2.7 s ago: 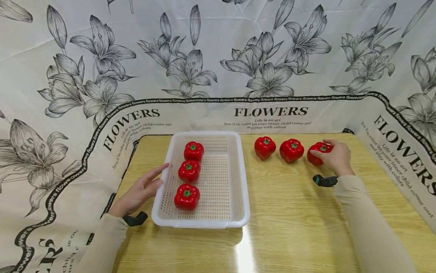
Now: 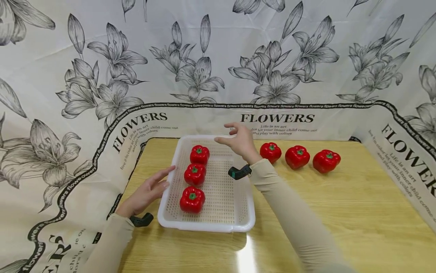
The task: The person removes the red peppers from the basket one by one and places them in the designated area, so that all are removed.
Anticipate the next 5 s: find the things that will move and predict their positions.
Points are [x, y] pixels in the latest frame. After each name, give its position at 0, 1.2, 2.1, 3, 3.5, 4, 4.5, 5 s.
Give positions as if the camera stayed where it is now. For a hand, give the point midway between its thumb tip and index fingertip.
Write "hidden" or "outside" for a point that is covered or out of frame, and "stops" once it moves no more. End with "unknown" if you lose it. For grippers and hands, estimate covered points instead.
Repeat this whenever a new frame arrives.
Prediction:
red bell pepper: [200, 155] [200, 155] [199, 154] [200, 153] [203, 151] [208, 145] [211, 139] [216, 136]
right hand: [227, 132] [206, 148] [203, 151] [203, 150] [206, 146] [211, 140] [213, 134] [218, 131]

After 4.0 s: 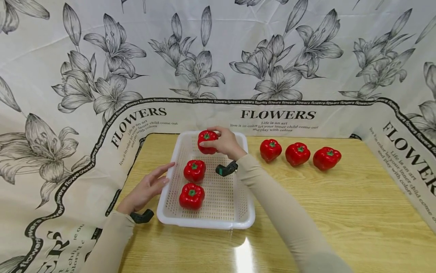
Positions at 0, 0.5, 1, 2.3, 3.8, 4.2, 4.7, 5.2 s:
red bell pepper: [208, 142] [211, 136] [216, 133] [258, 144] [276, 166] stops
right hand: [211, 136] [213, 131] [218, 128] [261, 138] [280, 160] stops

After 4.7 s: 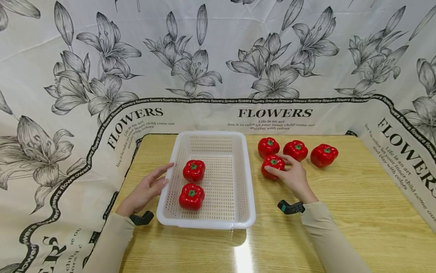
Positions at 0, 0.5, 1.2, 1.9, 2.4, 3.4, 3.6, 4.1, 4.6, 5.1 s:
right hand: [277, 160] [278, 160] [282, 153] [275, 137] [249, 135] [210, 154] [205, 159] [199, 164] stops

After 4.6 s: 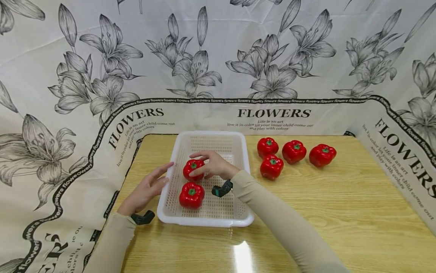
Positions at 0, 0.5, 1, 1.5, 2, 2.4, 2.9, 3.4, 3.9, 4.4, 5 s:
red bell pepper: [194, 170] [194, 169] [196, 167] [197, 164] [200, 162] [205, 157] [214, 150] [224, 145] [233, 144] [249, 139] [268, 141]
right hand: [197, 165] [198, 166] [199, 164] [200, 161] [202, 158] [207, 152] [216, 146] [226, 141] [235, 138] [253, 134] [272, 134]

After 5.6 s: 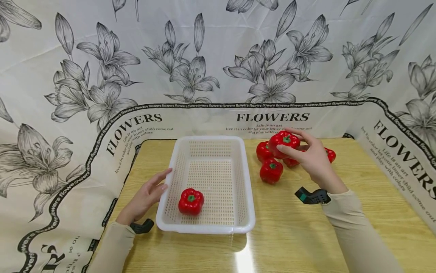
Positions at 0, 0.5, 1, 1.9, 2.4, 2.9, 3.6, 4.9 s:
red bell pepper: [284, 144] [298, 157] [302, 169] [300, 174] stops
right hand: [288, 137] [303, 148] [307, 160] [305, 166] [304, 165] [306, 164] [297, 146] [228, 163]

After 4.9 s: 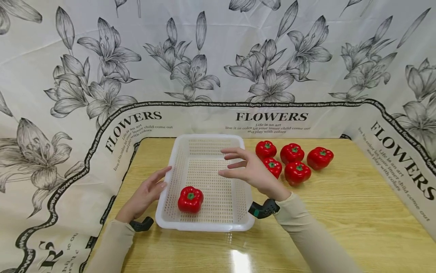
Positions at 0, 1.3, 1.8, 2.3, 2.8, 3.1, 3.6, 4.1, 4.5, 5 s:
red bell pepper: [190, 199] [190, 199] [190, 200] [190, 200] [190, 200] [189, 199] [191, 196] [196, 189] [205, 184] [216, 175]
right hand: [228, 162] [193, 188] [193, 195] [194, 197] [193, 197] [193, 197] [194, 193] [199, 186] [207, 180] [220, 170]

